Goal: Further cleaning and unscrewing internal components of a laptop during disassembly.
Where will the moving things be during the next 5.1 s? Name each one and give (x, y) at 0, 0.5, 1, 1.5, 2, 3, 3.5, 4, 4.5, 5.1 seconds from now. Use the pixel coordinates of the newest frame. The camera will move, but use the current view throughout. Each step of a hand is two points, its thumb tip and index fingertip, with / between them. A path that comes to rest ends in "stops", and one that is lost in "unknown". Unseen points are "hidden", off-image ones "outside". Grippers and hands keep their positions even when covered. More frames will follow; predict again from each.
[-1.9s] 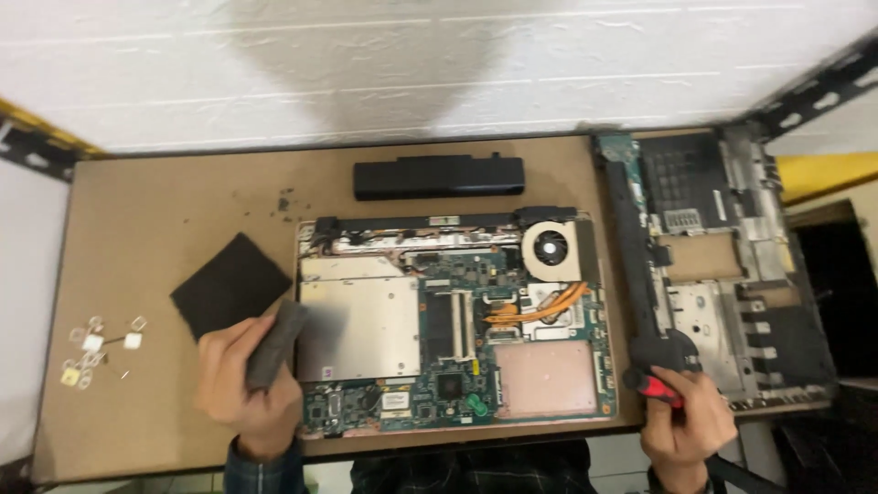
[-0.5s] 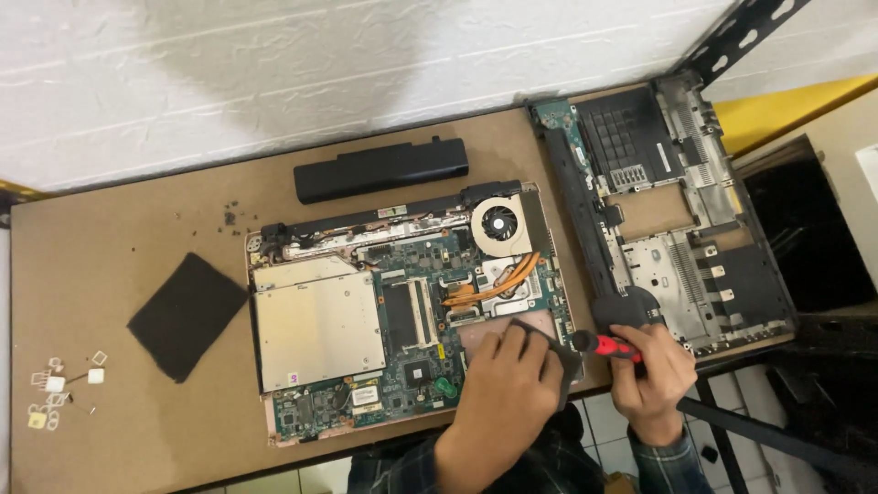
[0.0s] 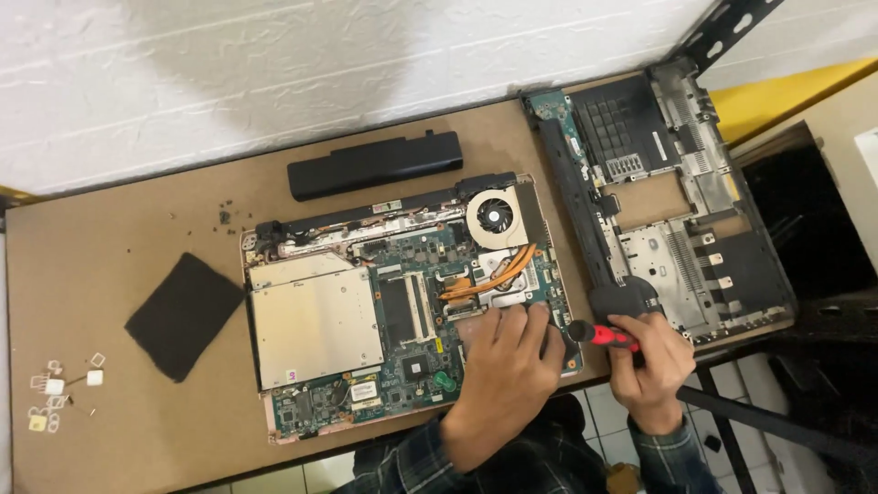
gray foam sponge: (560, 340) (558, 323) (543, 303) (529, 314) (492, 346) (518, 338) (532, 334) (201, 341) (170, 343) (183, 361)
red and black screwdriver: (608, 336) (607, 336) (605, 336) (606, 338) (606, 339) (604, 339) (604, 340) (613, 335) (635, 311) (599, 322)
left hand: (549, 325)/(548, 328) (547, 321)/(542, 332) (538, 319)/(541, 343) (547, 331)/(543, 356) (496, 369)/(484, 360) (502, 387)/(504, 361) (546, 356)/(529, 343) (205, 347)/(170, 333) (165, 376)/(156, 373) (173, 398)/(165, 389)
right hand: (618, 331)/(615, 317) (620, 331)/(614, 318) (618, 332)/(613, 315) (618, 335)/(614, 317) (621, 331)/(613, 317) (627, 330)/(614, 319) (623, 330)/(614, 318) (618, 324)/(614, 320) (628, 319)/(634, 327) (604, 327)/(602, 320)

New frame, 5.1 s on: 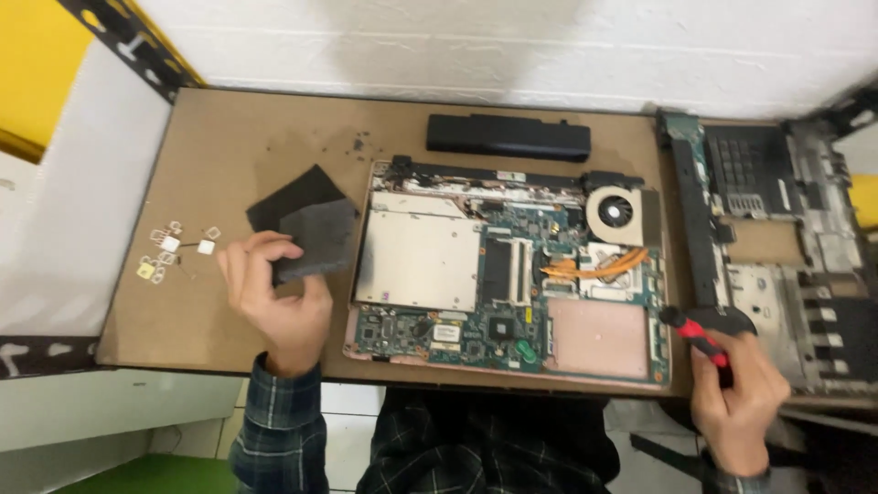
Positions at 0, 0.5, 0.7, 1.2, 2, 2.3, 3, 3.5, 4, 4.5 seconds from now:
gray foam sponge: (317, 240) (321, 245) (319, 243) (324, 241) (328, 241) (329, 243) (328, 240) (285, 234) (291, 235) (293, 233)
red and black screwdriver: (701, 340) (694, 336) (756, 348) (836, 354) (779, 310) (753, 313) (706, 329) (700, 339) stops
left hand: (296, 272)/(297, 258) (303, 271)/(299, 261) (301, 273)/(301, 259) (300, 269)/(303, 255) (306, 262)/(308, 255) (310, 263)/(309, 258) (309, 261)/(310, 256) (283, 250)/(302, 242) (288, 251)/(303, 238) (293, 250)/(307, 238)
right hand: (707, 346)/(704, 340) (712, 349)/(700, 341) (741, 352)/(724, 337) (818, 374)/(778, 333) (726, 335)/(715, 321) (687, 335)/(696, 318) (654, 340)/(664, 320) (646, 348)/(653, 323) (643, 349)/(652, 322) (643, 346)/(647, 327)

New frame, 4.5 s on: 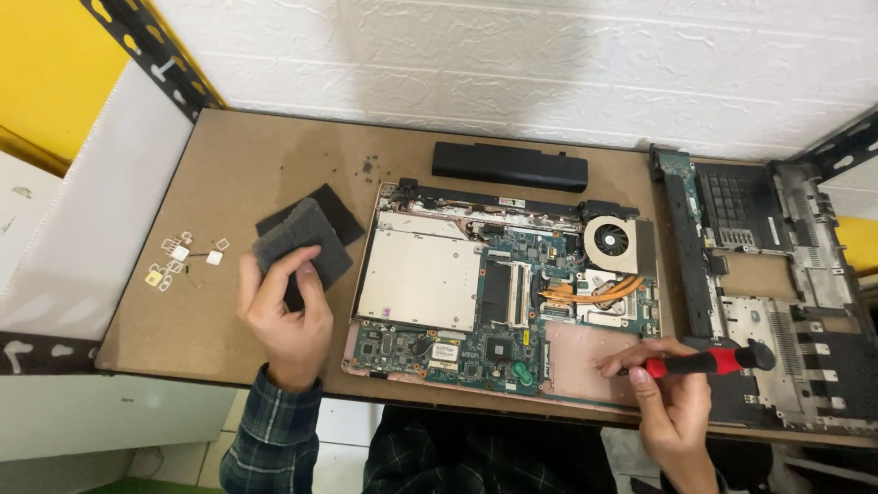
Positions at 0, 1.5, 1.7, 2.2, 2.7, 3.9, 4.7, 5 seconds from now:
gray foam sponge: (302, 244) hidden (603, 277) (624, 344) (640, 360) (301, 223) (298, 228) (348, 242)
red and black screwdriver: (689, 364) (688, 370) (707, 383) (783, 432) (789, 436) (746, 403) (678, 394) (665, 382)
left hand: (300, 261)/(315, 250) (503, 261)/(534, 231) (589, 293)/(592, 284) (630, 381)/(621, 379) (647, 390)/(630, 364) (282, 246)/(295, 219) (279, 246)/(293, 226) (314, 279)/(338, 245)
right hand: (638, 369)/(641, 351) (643, 375)/(645, 347) (657, 383)/(665, 357) (713, 413)/(742, 398) (716, 416)/(750, 398) (686, 390)/(707, 368) (649, 383)/(650, 363) (665, 393)/(639, 363)

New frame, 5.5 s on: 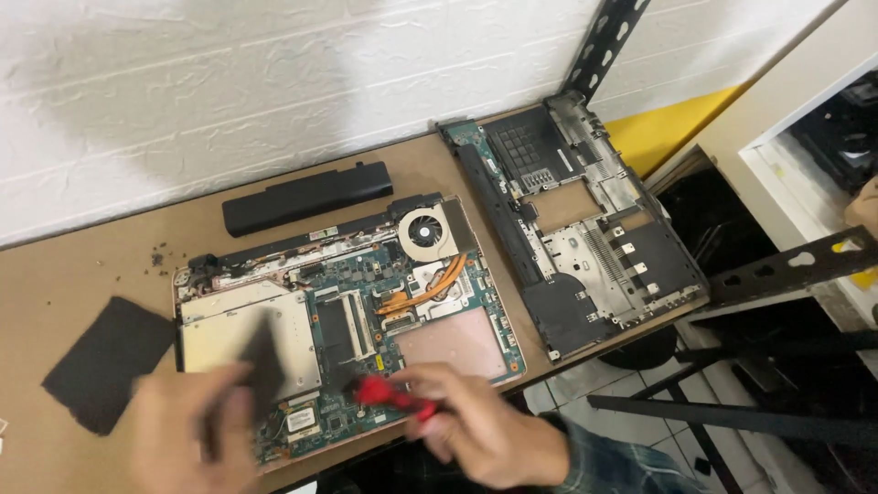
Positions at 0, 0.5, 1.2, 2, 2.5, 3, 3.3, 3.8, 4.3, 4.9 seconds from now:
gray foam sponge: (251, 377) (356, 378) (235, 370) (235, 362) (228, 365) (227, 365) (230, 366) (229, 367) (231, 365) (203, 375)
red and black screwdriver: (399, 399) (300, 425) (134, 394) (131, 390) (122, 394) (116, 397) (119, 396) (116, 396) (121, 395) (94, 396)
black laptop bottom case: (569, 217) (569, 217) (577, 211) (596, 178) (616, 168) (547, 255) (512, 284) (511, 293) stops
left hand: (232, 395)/(240, 364) (330, 428)/(356, 401) (181, 380)/(197, 371) (184, 372)/(198, 366) (180, 374)/(199, 366) (178, 374)/(200, 367) (181, 372)/(201, 365) (178, 374)/(198, 364) (182, 374)/(201, 364) (158, 376)/(172, 366)
right hand: (427, 407)/(394, 381) (352, 474)/(336, 407) (663, 198)/(659, 191) (748, 178)/(738, 165) (786, 153)/(793, 154) (657, 187)/(628, 186) (595, 207)/(574, 221) (584, 215)/(560, 225) stops

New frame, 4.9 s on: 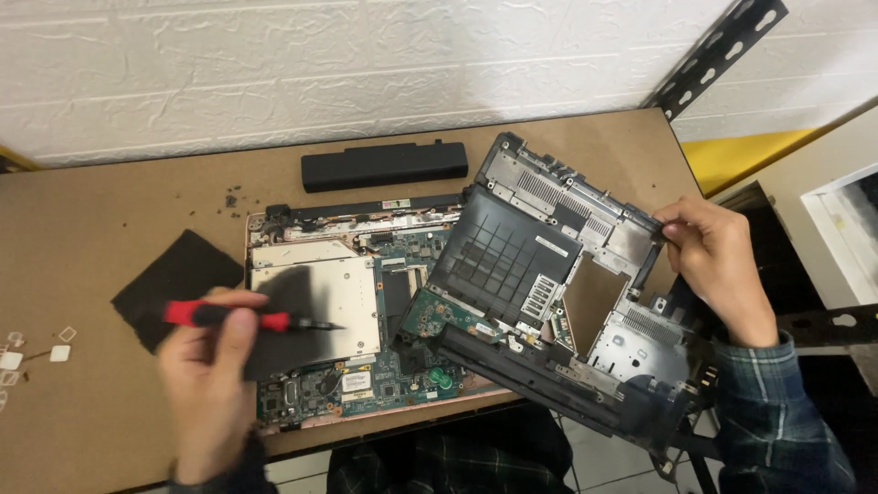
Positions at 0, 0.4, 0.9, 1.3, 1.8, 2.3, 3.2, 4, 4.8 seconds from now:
gray foam sponge: (285, 318) (148, 336) (132, 331) (390, 287) (446, 272) (469, 294) (522, 344) (634, 442) hidden
red and black screwdriver: (233, 317) (112, 306) (244, 250) stops
black laptop bottom case: (576, 296) (580, 285) (578, 283) (577, 282) (574, 283) (573, 290) (574, 283) (583, 270) (581, 272)
left hand: (247, 312)/(258, 305) (135, 298)/(142, 311) (137, 317)/(118, 288) (372, 292)/(376, 280) (485, 318)/(496, 287) (492, 354)/(527, 333) (483, 339)/(520, 326) outside/(632, 441) (680, 482)/(659, 482)
right hand: (675, 230)/(652, 234) (677, 228)/(655, 234) (673, 229)/(656, 232) (666, 233)/(650, 230) (669, 230)/(645, 218) (663, 233)/(637, 217) (677, 229)/(653, 219) (722, 224)/(693, 207) (723, 224)/(692, 208)

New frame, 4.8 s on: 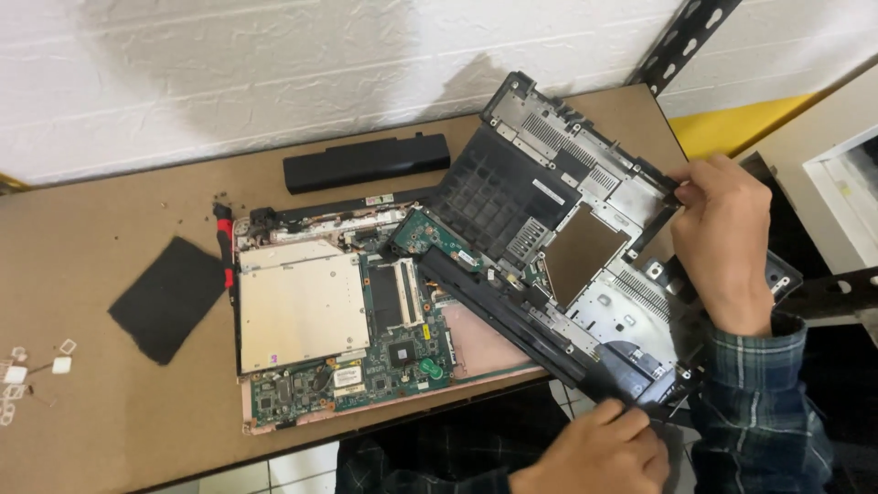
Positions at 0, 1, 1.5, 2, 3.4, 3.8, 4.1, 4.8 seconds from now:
gray foam sponge: hidden (450, 180) (458, 183) (467, 187) (558, 152) (617, 164) (672, 186) (482, 220)
left hand: (666, 456)/(647, 457) (460, 206)/(445, 181) (491, 241)/(504, 225) (449, 209)/(456, 187) (548, 177)/(564, 157) (645, 200)/(635, 212) (670, 204)/(662, 225) (472, 184)/(493, 173)

